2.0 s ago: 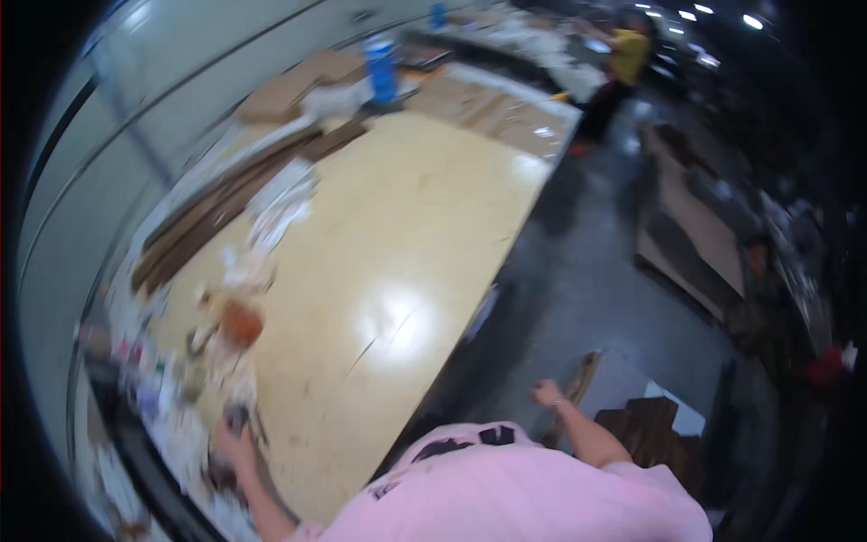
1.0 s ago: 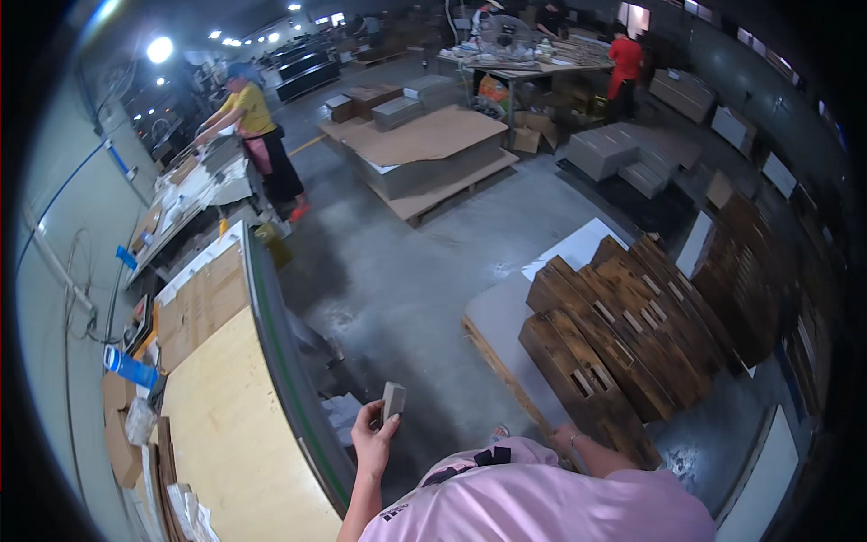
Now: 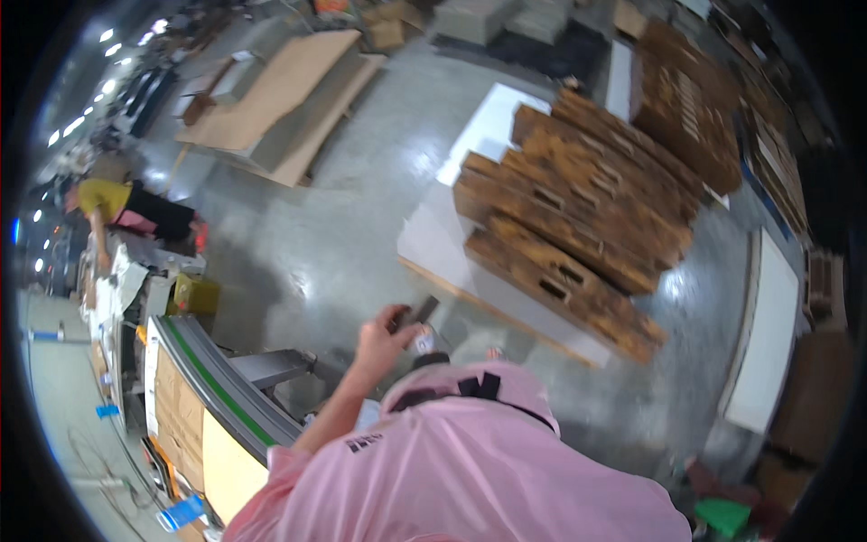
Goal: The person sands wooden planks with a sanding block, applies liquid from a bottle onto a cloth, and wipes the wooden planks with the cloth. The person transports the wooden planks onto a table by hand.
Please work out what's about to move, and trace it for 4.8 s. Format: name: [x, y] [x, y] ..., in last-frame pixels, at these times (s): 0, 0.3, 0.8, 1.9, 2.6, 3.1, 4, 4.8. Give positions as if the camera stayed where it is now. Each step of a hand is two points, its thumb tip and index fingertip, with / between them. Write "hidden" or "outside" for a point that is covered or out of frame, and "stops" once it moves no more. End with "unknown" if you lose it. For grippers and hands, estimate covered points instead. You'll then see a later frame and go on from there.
grey sanding block: [416, 316] [419, 281] [439, 296] [434, 292] [439, 249] stops
stack of brown slotted wooden planks: [553, 291] [553, 291] [553, 291] [553, 291] [553, 291] [535, 278] [515, 281] [486, 277]
left hand: [419, 328]/[408, 312] [418, 296]/[415, 279] [437, 310]/[439, 293] [437, 295]/[437, 300] [444, 259]/[437, 244] [476, 267]/[483, 240] [470, 275]/[475, 253] [448, 265]/[452, 247]
right hand: [549, 420]/[547, 425] [522, 440]/[517, 445] [482, 472]/[475, 476] [470, 326]/[468, 329] [469, 305]/[467, 308] [471, 286]/[470, 289] [465, 291]/[467, 290] [464, 276]/[464, 267]

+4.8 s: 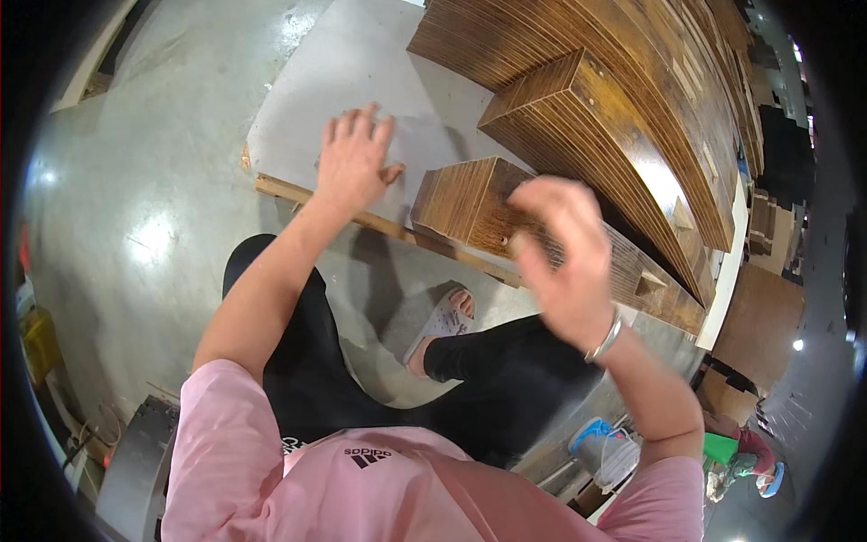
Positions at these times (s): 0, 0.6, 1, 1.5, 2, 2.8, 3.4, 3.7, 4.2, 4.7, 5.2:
grey sanding block: [374, 160] [419, 160] [431, 160] [459, 140] [491, 152] [459, 158] [408, 178] [409, 242] [412, 224] [415, 272] [448, 236]
left hand: [386, 176]/[401, 128] [429, 143]/[429, 141] [438, 143]/[443, 153] [462, 136]/[474, 140] [485, 151]/[483, 136] [455, 154]/[449, 160] [411, 162]/[416, 155] [422, 241]/[396, 211] [416, 231]/[390, 210] [413, 251]/[403, 245] [439, 264]/[411, 215]
right hand: [513, 244]/[516, 210] [540, 215]/[556, 198] [537, 217]/[555, 198] [542, 220]/[557, 200] [540, 218]/[556, 198] [537, 219]/[555, 201] [535, 216]/[555, 198] [531, 211]/[550, 194] [537, 213]/[556, 196] stops

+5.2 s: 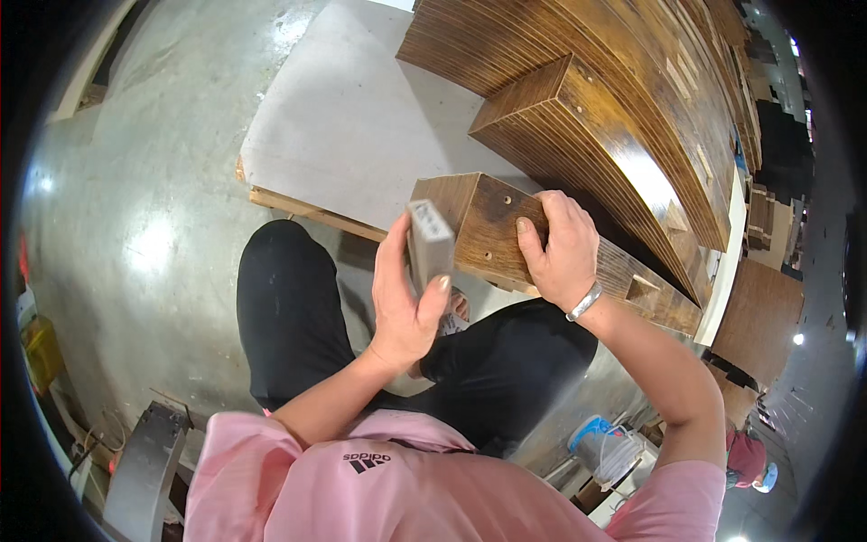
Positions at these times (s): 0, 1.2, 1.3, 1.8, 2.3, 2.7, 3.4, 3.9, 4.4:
grey sanding block: [431, 251] [581, 185] [580, 190] [574, 193] [559, 174] [521, 138] [654, 269] [660, 267] [653, 281]
stack of brown slotted wooden planks: [610, 274] [610, 274] [610, 274] [610, 274] [610, 274] [610, 274] [610, 274] [602, 247] [612, 264]
left hand: [425, 274]/[396, 226] [599, 192]/[587, 149] [592, 186]/[586, 154] [583, 193]/[577, 151] [561, 165]/[564, 148] [507, 120]/[520, 118] [672, 275]/[660, 247] [677, 282]/[667, 248] [668, 300]/[662, 260]
right hand: [519, 225]/[538, 207] [508, 237]/[528, 214] [511, 237]/[532, 216] [504, 240]/[525, 216] [497, 224]/[517, 209] [484, 208]/[513, 193] [645, 335]/[646, 329] [635, 300]/[638, 298] [630, 319]/[632, 314]

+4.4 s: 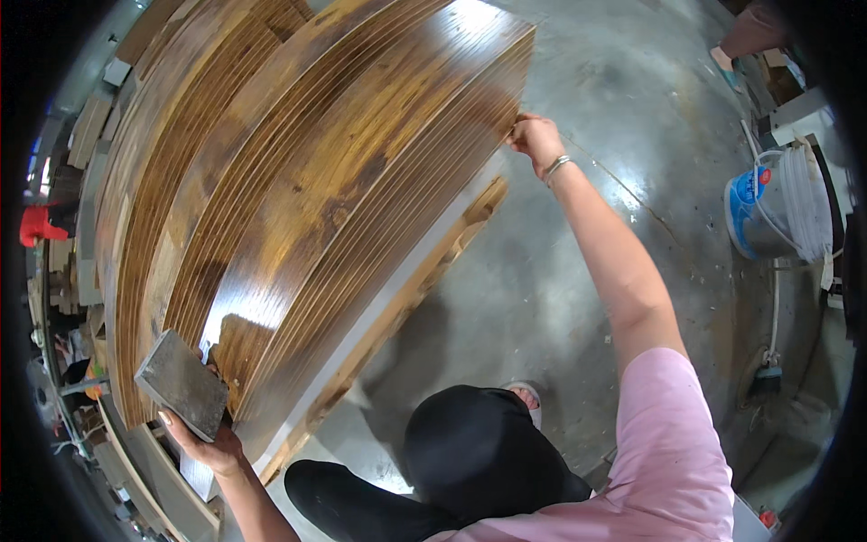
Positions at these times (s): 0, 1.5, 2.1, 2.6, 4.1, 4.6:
grey sanding block: [183, 385] [517, 64] [529, 112] [468, 39] [454, 59] [478, 123]
stack of brown slotted wooden planks: [332, 237] [360, 179] stops
left hand: [165, 415]/[168, 361] [318, 267]/[336, 168] [323, 261]/[338, 172] [330, 272]/[340, 176] stops
right hand: [515, 132]/[507, 124] [503, 69]/[527, 44] [531, 93]/[535, 91] [459, 24]/[458, 46] [445, 68]/[456, 41] [471, 122]/[476, 104]

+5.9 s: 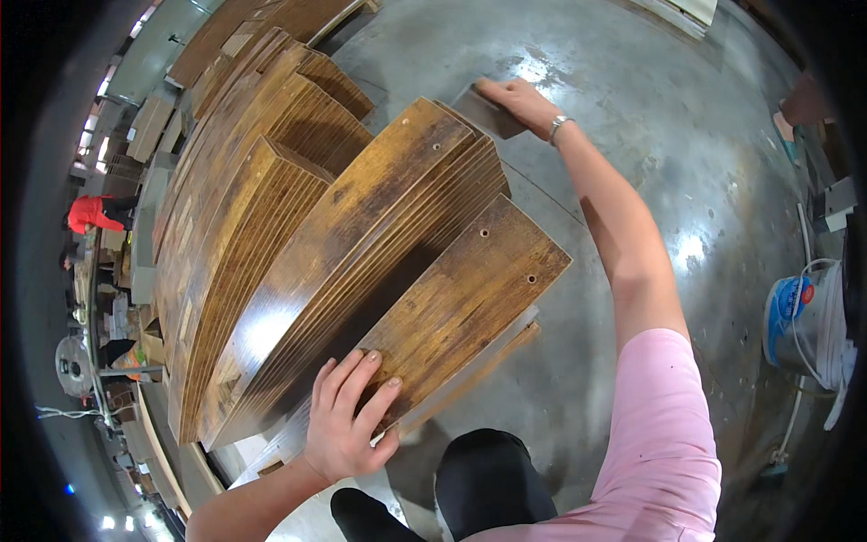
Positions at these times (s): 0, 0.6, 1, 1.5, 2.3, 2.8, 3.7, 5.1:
grey sanding block: [489, 111] [613, 73] [211, 280] [273, 476] [281, 468] [279, 476] [254, 469] [248, 445]
stack of brown slotted wooden planks: [318, 285] [318, 285] [318, 285] [318, 285] [301, 307] [293, 315] [274, 356] [230, 434]
left hand: [386, 430]/[392, 386] [408, 416]/[406, 371] [384, 454]/[375, 426] [244, 450]/[245, 439] [286, 419]/[264, 407] [288, 423]/[274, 409] [276, 438]/[254, 419] [237, 445]/[245, 432]
right hand: [476, 88]/[483, 122] [620, 39]/[602, 40] [158, 263]/[176, 226] [241, 477]/[256, 438] [242, 465]/[271, 427] [240, 477]/[269, 433] [218, 470]/[236, 432] [238, 442]/[210, 411]

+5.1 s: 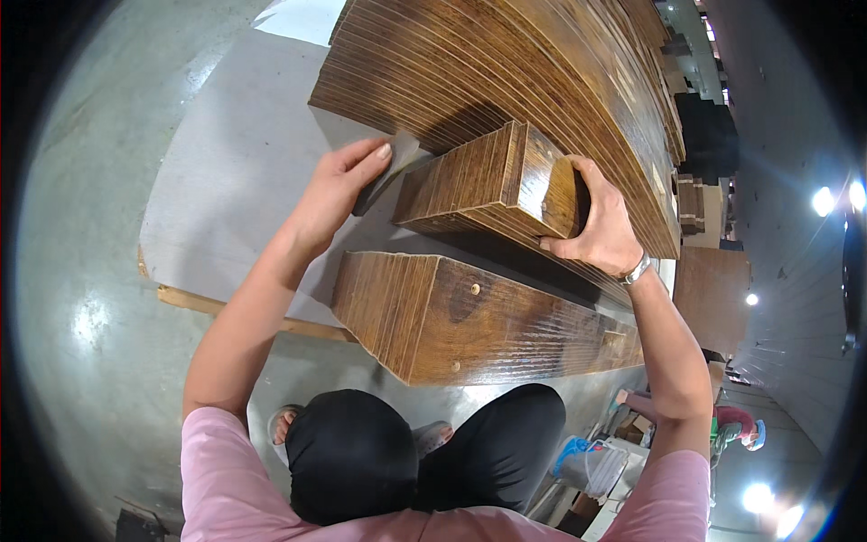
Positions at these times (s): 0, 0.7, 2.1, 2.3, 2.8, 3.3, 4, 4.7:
grey sanding block: [383, 172] [371, 208] [486, 128] [445, 138] [405, 155] [434, 137] [401, 197] [374, 208]
left hand: [389, 150]/[399, 152] [368, 189]/[378, 182] [493, 125]/[482, 115] [454, 133]/[421, 152] [421, 137]/[401, 152] [434, 103]/[453, 130] [375, 227]/[421, 188] [348, 241]/[388, 203]

